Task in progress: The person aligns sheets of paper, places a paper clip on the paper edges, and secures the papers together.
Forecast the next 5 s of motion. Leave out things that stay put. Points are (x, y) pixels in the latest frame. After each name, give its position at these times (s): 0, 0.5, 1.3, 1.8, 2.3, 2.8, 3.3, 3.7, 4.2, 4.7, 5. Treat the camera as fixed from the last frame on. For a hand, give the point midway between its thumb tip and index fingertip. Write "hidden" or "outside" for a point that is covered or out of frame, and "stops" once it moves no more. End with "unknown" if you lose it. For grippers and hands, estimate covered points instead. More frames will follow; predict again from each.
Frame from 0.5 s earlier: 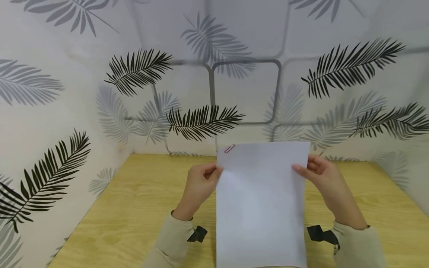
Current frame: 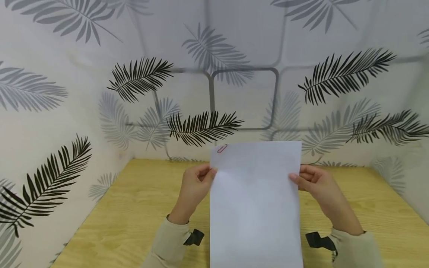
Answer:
white paper stack with red paper clip: (255, 205) (259, 202) (259, 203) (258, 204) (256, 204) (253, 203) (251, 204) (251, 205) (251, 208) (251, 213) (251, 214)
left hand: (219, 169) (220, 167) (221, 170) (221, 174) (220, 180) (219, 179) (219, 180) (220, 181) (221, 182) (223, 186) (222, 186)
right hand: (284, 172) (285, 169) (285, 169) (285, 169) (281, 171) (277, 172) (275, 186) (274, 189) (276, 198) stops

